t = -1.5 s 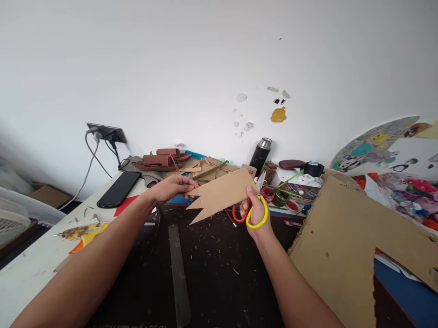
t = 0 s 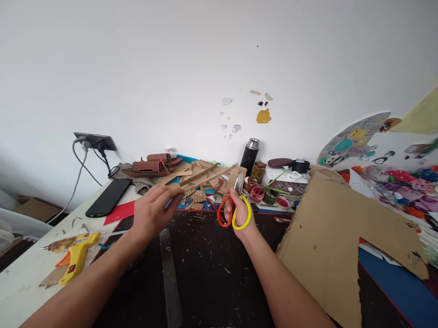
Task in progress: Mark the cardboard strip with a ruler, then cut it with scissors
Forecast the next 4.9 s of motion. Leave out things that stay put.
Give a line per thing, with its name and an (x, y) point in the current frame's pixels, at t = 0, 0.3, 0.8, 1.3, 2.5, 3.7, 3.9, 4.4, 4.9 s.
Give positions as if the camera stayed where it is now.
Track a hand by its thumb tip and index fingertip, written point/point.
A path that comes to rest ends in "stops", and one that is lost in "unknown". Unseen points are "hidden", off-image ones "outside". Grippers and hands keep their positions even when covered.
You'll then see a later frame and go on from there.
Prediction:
cardboard piece with zigzag end: (204, 181) (212, 189) (219, 190) (209, 199) (196, 188) (198, 185) (199, 184) (202, 186) (198, 188)
scissors with red and yellow handles: (236, 202) (233, 206) (236, 206) (232, 207) (220, 212) stops
left hand: (182, 194)/(183, 192) (191, 210)/(201, 204) (181, 198)/(183, 189) (197, 212)/(188, 226) (192, 199)/(184, 214) (196, 207)/(191, 213) (196, 209)/(191, 214) (202, 220)/(200, 219) (192, 198)/(188, 213)
right hand: (232, 185)/(223, 191) (227, 187)/(228, 209) (227, 188)/(232, 203) (219, 193)/(226, 211) (206, 203)/(212, 215) (205, 203)/(206, 212) (206, 203)/(207, 212) (210, 199)/(210, 211) (207, 202)/(207, 213)

